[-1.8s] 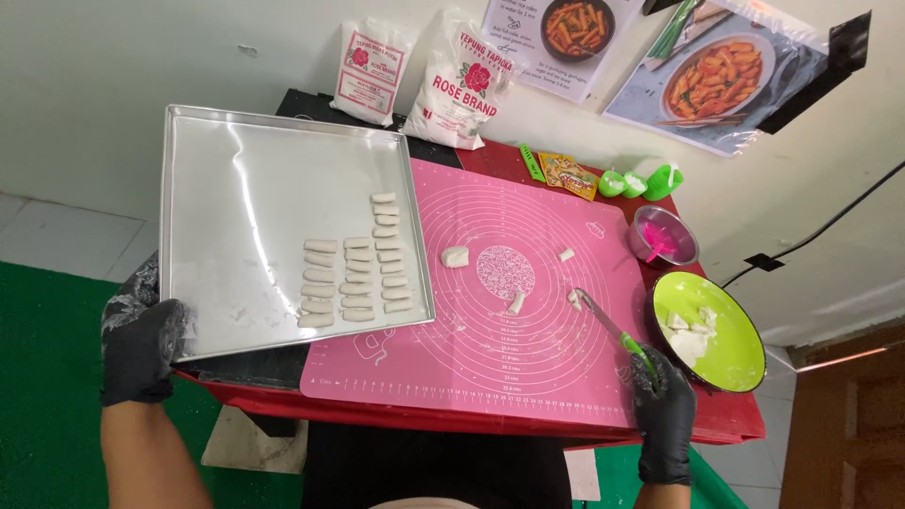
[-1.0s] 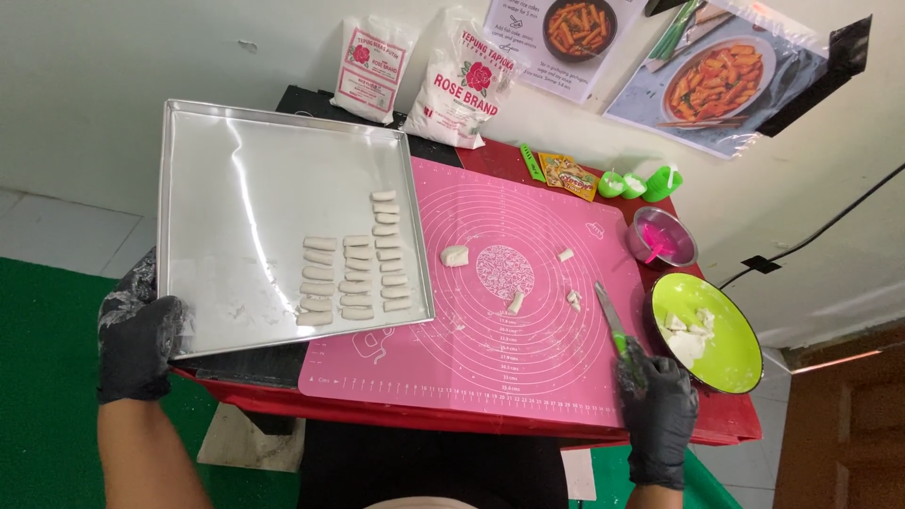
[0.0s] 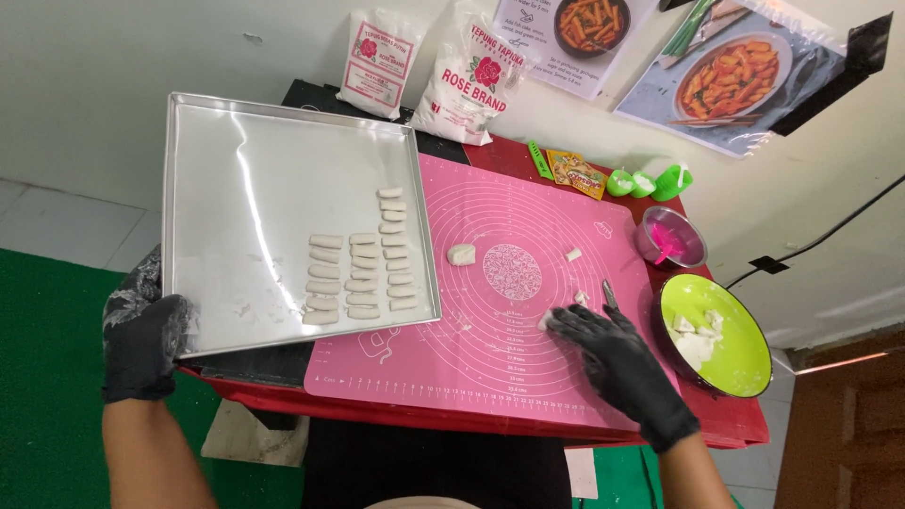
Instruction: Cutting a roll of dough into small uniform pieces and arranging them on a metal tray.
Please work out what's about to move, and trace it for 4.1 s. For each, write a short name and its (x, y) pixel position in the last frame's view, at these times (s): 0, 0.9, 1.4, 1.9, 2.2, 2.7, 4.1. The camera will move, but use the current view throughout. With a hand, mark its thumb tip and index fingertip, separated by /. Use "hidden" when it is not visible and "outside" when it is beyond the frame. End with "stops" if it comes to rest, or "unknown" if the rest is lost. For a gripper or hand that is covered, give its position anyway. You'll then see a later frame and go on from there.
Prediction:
small dough piece: (544, 321) (548, 323) (550, 324) (552, 324) (548, 323) (532, 254) (368, 221)
left hand: (176, 293)/(171, 264) (181, 292)/(175, 264) (177, 290)/(175, 269) (173, 289)/(172, 273) (177, 294)/(172, 259) (183, 304)/(176, 286) (207, 286)/(188, 253)
right hand: (594, 359)/(546, 322) (507, 328)/(497, 285) (556, 360)/(546, 319) (566, 341)/(553, 313) (553, 329)/(542, 314) (563, 291)/(521, 254) (351, 225)/(349, 214)

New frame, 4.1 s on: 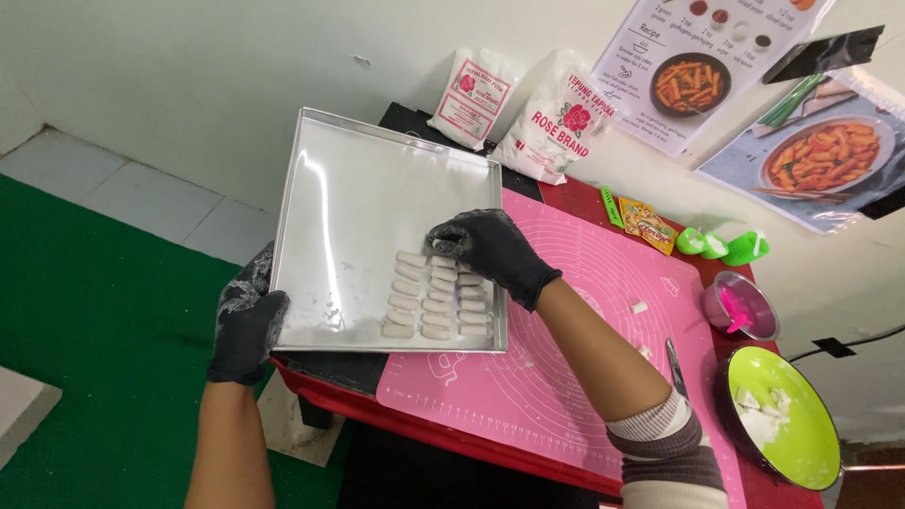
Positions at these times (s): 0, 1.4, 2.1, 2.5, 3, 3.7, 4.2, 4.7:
square metal tray: (393, 238) (395, 237) (392, 237) (392, 237) (387, 235) (369, 228) (366, 226) (383, 238)
small dough piece: (639, 307) (639, 307) (639, 307) (639, 307) (639, 307) (639, 307) (641, 305) (618, 303)
left hand: (294, 284)/(281, 251) (296, 291)/(278, 281) (290, 309)/(277, 287) (295, 278)/(280, 261) (285, 281)/(273, 268) (258, 278)/(261, 269) (247, 301)/(254, 273) (278, 283)/(280, 259)
right hand: (434, 249)/(433, 237) (456, 245)/(432, 242) (458, 247)/(427, 244) (474, 249)/(433, 229) (615, 309)/(586, 269) (664, 324)/(650, 295) (640, 309)/(632, 292) (620, 308)/(614, 296)

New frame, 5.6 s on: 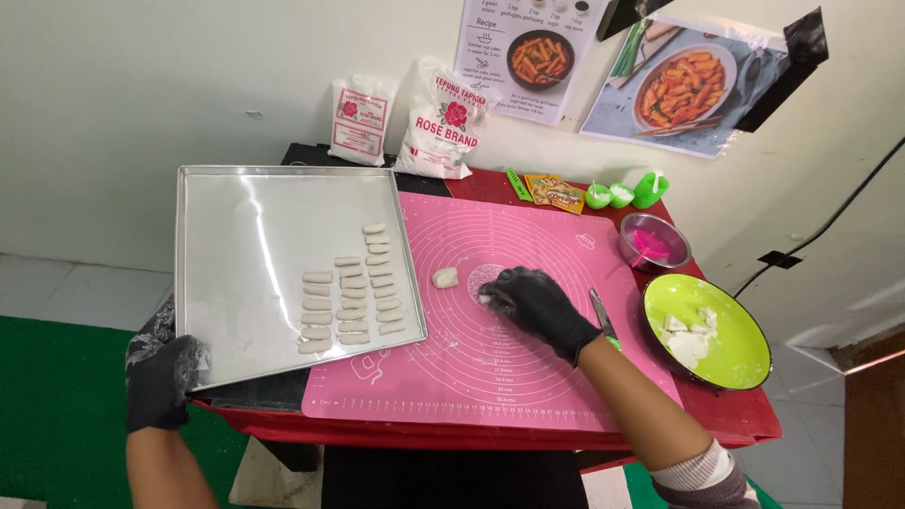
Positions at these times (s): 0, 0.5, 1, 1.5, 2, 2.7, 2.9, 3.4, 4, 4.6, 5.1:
small dough piece: (485, 298) (498, 305) (502, 314) (507, 316) (507, 316) (507, 316) (506, 317) (499, 331) (500, 331) (500, 298) (509, 331)
right hand: (486, 299)/(479, 293) (529, 326)/(497, 301) (505, 383)/(512, 318) (506, 347)/(521, 292) (506, 348)/(519, 294) (507, 346)/(518, 291) (503, 351)/(512, 299) (499, 381)/(495, 337) (489, 399)/(498, 336) (490, 322)/(496, 279) (516, 391)/(524, 325)

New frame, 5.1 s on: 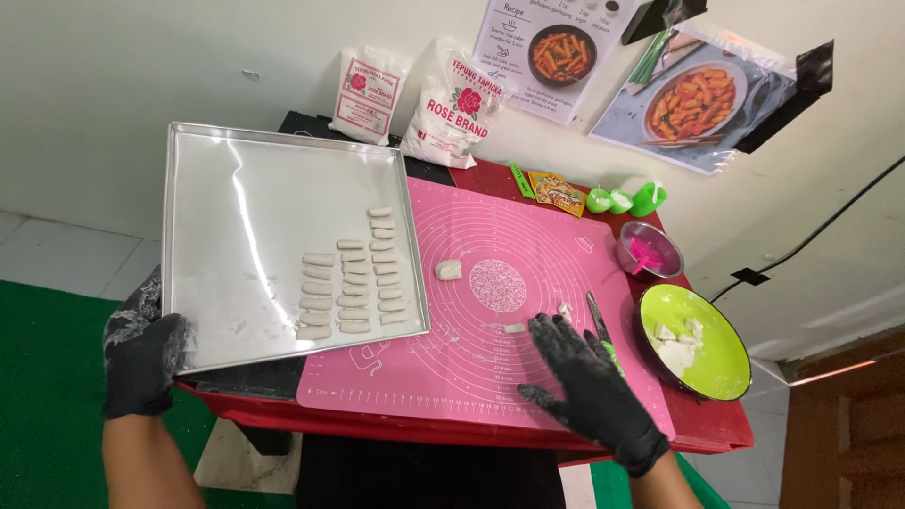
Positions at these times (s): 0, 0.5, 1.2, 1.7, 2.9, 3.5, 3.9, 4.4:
square metal tray: (291, 243) (292, 244) (298, 242) (297, 244) (306, 245) (321, 246) stops
small dough piece: (515, 328) (510, 314) (505, 298) (502, 295) (350, 231) stops
left hand: (175, 316)/(167, 297) (174, 312)/(174, 293) (181, 316)/(176, 292) (179, 318)/(177, 305) (191, 313)/(183, 281) (214, 306)/(196, 300) (227, 323)/(214, 323) (218, 308)/(207, 307)
right hand: (518, 388)/(530, 323) (481, 336)/(492, 284) (518, 303)/(502, 280) (499, 296)/(494, 285) (350, 232)/(348, 224) (348, 242)/(348, 233) (357, 244)/(344, 233) (381, 227)/(352, 209)

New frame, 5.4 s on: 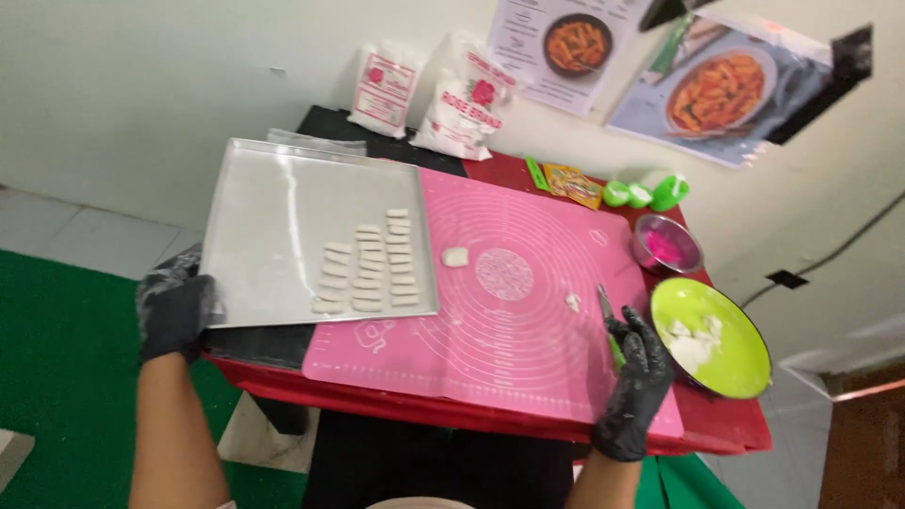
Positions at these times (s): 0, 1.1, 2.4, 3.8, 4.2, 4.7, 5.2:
thick dough lump: (454, 257) (454, 257) hidden (492, 237) (499, 236) (492, 234) (484, 238)
left hand: (206, 282)/(214, 264) (388, 254)/(384, 209) (460, 269)/(461, 259) (479, 207)/(497, 218) (493, 203)/(506, 220) (481, 196)/(505, 208) (488, 201)/(489, 203)
right hand: (631, 339)/(629, 313) (596, 303)/(590, 285) (710, 283)/(732, 270) (520, 218)/(524, 196) (514, 219)/(510, 202) (472, 219)/(471, 224) (469, 234)/(476, 230)

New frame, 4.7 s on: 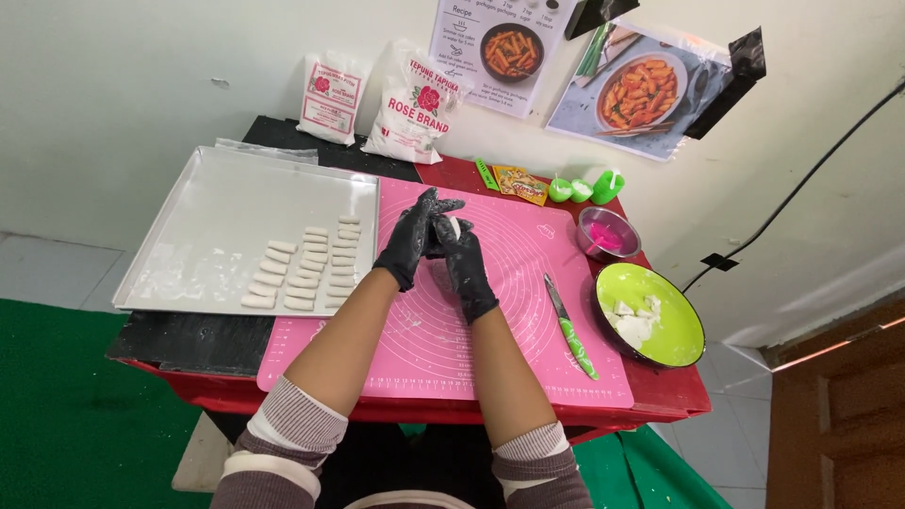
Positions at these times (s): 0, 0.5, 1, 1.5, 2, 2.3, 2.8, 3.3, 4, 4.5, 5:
left hand: (438, 190)/(463, 201) (446, 195)/(448, 198) (455, 199)/(452, 202) (460, 207)/(458, 209) (458, 208)/(459, 205) (446, 201)/(453, 217) (454, 208)/(447, 212) (441, 211)/(439, 212) (450, 229)/(445, 221) (444, 222)/(440, 216) (445, 222)/(439, 218)
right hand: (431, 213)/(431, 219) (429, 229)/(437, 225) (428, 234)/(436, 226) (429, 232)/(437, 227) (425, 231)/(431, 232) (421, 232)/(425, 247) (443, 225)/(440, 239) (420, 237)/(429, 228) (460, 211)/(454, 205) (464, 213)/(446, 211) (454, 217)/(446, 204)

